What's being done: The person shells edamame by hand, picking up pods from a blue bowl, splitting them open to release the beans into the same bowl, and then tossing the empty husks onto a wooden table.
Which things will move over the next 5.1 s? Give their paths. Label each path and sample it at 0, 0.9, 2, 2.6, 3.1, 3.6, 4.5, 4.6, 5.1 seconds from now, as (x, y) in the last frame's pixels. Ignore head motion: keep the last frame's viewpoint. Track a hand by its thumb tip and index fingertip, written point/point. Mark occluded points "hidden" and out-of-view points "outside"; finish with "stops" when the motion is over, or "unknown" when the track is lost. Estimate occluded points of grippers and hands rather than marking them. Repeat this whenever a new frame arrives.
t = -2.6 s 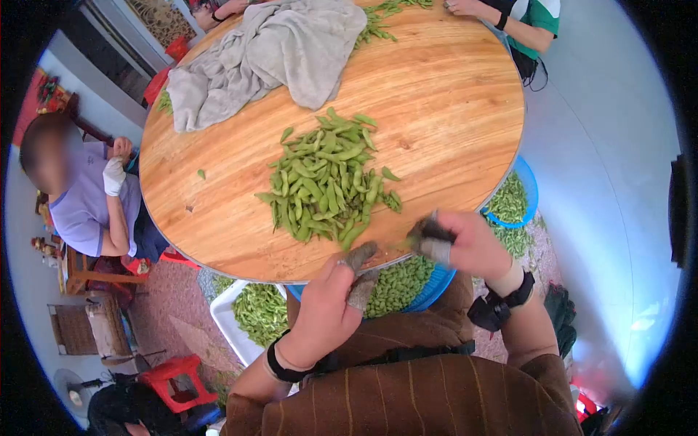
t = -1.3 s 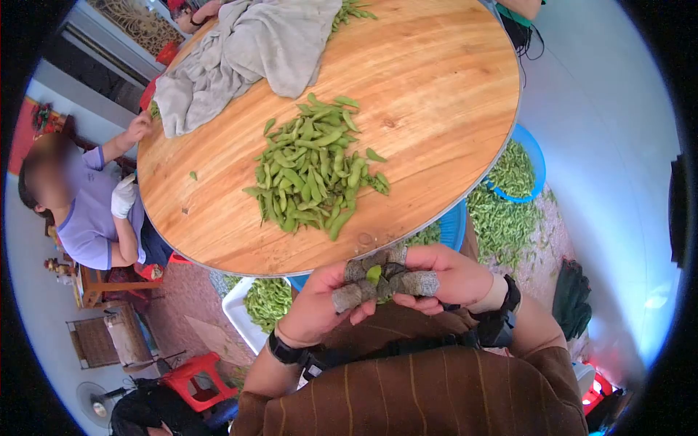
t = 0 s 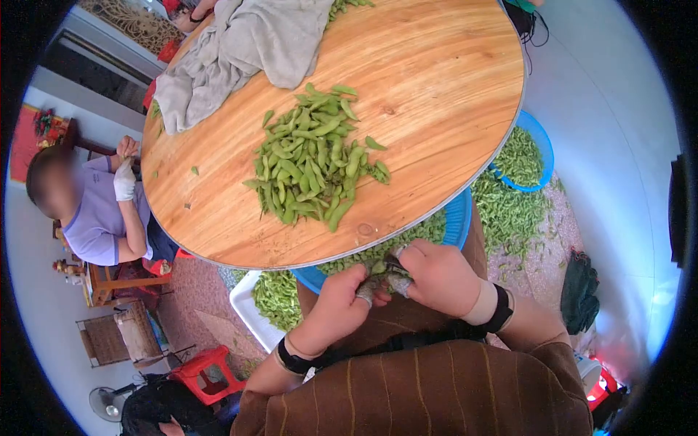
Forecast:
green edamame pod: (381, 172) (378, 170) (378, 243) (382, 277) hidden hidden hidden hidden hidden
green edamame pod: hidden hidden (375, 176) (375, 176) (375, 179) (370, 229) (376, 269) (377, 262) (379, 267)
small black knife: (396, 267) (388, 168) (405, 251) (404, 265) (389, 177) (412, 243) (399, 260) (400, 254) (399, 263)
left hand: (368, 290)/(379, 283) (260, 301)/(254, 281) (363, 260)/(373, 251) (361, 270)/(378, 275) (277, 301)/(267, 301) (374, 247)/(388, 246) (365, 271)/(385, 266) (362, 269)/(382, 264) (374, 276)/(385, 274)
right hand: (406, 282)/(407, 262) (393, 182)/(394, 166) (397, 270)/(385, 247) (395, 282)/(390, 264) (393, 190)/(397, 177) (395, 258)/(403, 241) (400, 266)/(381, 270) (400, 267)/(385, 271) (399, 277)/(387, 280)

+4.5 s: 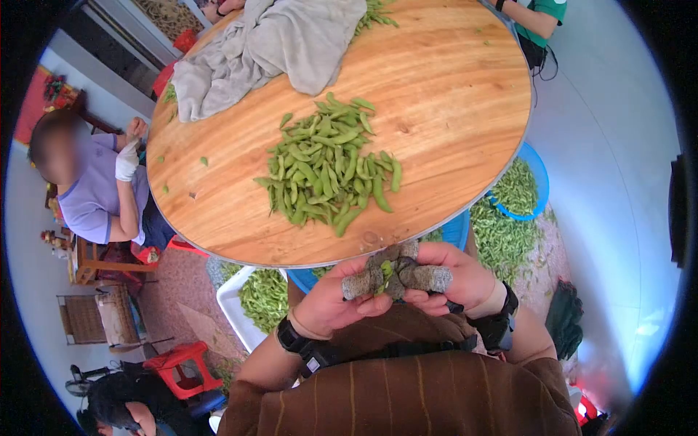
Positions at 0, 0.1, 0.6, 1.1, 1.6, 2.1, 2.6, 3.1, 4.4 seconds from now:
green edamame pod: (386, 271) (386, 265) (385, 272) (377, 260) (370, 249) (378, 253) (371, 275) (385, 276) (273, 302)
small black knife: (407, 265) (407, 261) (405, 270) (419, 248) (401, 260) (424, 284) (419, 294) (410, 267) (406, 272)
left hand: (374, 273)/(392, 271) (370, 271)/(388, 269) (377, 281)/(388, 280) (362, 269)/(358, 254) (377, 280)/(370, 268) (358, 298)/(356, 293) (361, 292)/(367, 293) (375, 293)/(386, 279) (283, 305)/(284, 298)
right hand: (408, 271)/(389, 273) (407, 272)/(391, 276) (403, 282)/(392, 284) (412, 262)/(393, 244) (398, 277)/(392, 277) (403, 253)/(385, 240) (397, 269)/(385, 257) (404, 277)/(394, 270) (399, 284)/(404, 269)

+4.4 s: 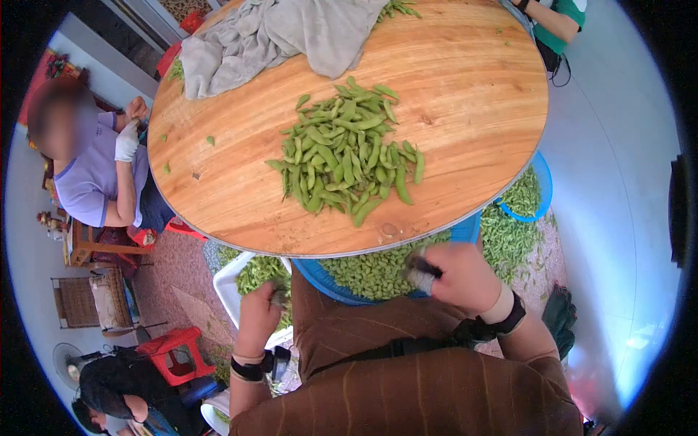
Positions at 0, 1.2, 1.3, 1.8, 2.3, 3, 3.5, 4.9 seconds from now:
green edamame pod: (402, 186) (398, 246) (399, 248) (404, 273) (399, 265) (397, 281) (393, 280) (389, 269)
small black knife: (425, 267) (425, 259) (427, 259) (441, 296) (429, 272) (417, 278) (423, 260) (416, 275)
left hand: (290, 295)/(290, 289) (397, 274)/(406, 258) (391, 280)/(403, 262) (390, 289)/(393, 286) (394, 292)/(392, 298) (386, 296)/(390, 302) (388, 291)/(387, 297) (381, 281)/(382, 292)
right hand: (418, 279)/(423, 263) (415, 280)/(409, 250) (417, 279)/(412, 251) (422, 282)/(406, 279) (424, 281)/(408, 273) (419, 290)/(419, 276) (410, 261)/(417, 273) (409, 280)/(397, 273)

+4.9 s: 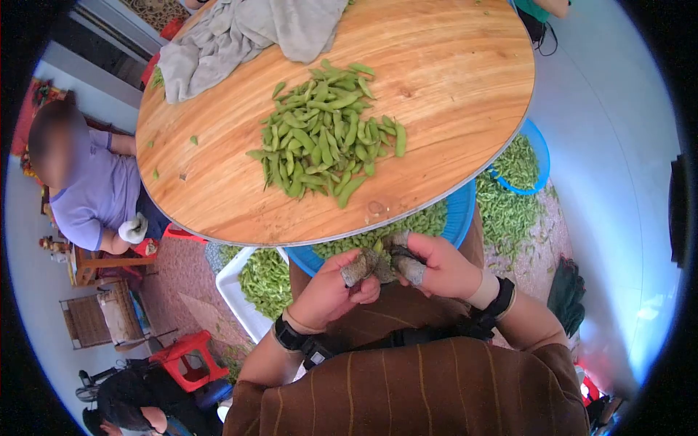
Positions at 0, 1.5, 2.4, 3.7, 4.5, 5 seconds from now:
green edamame pod: (380, 251) (263, 262) hidden hidden hidden hidden
green edamame pod: (400, 140) (400, 140) (405, 217) (393, 248) (383, 255) (386, 270)
small black knife: (407, 254) (432, 207) (447, 215) (436, 276) (412, 244) (412, 250)
left hand: (371, 263)/(372, 275) (280, 293)/(264, 272) (387, 252)/(397, 253) (394, 275)/(392, 261) (369, 269)/(373, 270) (369, 272)/(379, 276)
right hand: (400, 259)/(387, 254) (416, 217)/(428, 207) (424, 231)/(423, 192) (408, 253)/(396, 249) (403, 260)/(406, 244) (397, 263)/(393, 266)

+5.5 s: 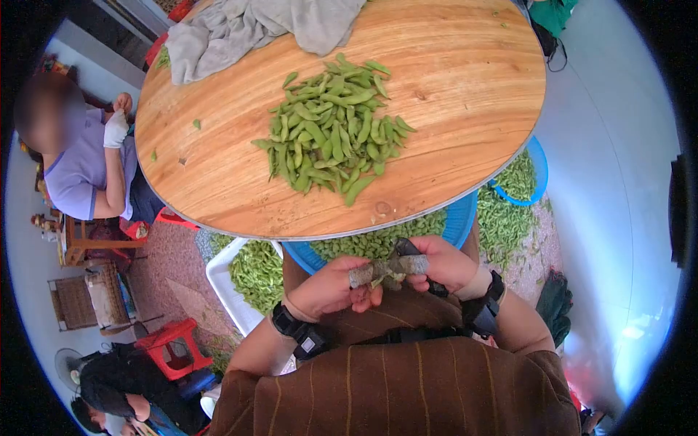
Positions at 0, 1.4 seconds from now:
green edamame pod: (387, 277) (504, 210)
small black knife: (412, 253) (517, 212)
left hand: (376, 267)/(382, 286) (360, 265)/(363, 251)
right hand: (397, 263)/(397, 269) (510, 216)/(514, 206)

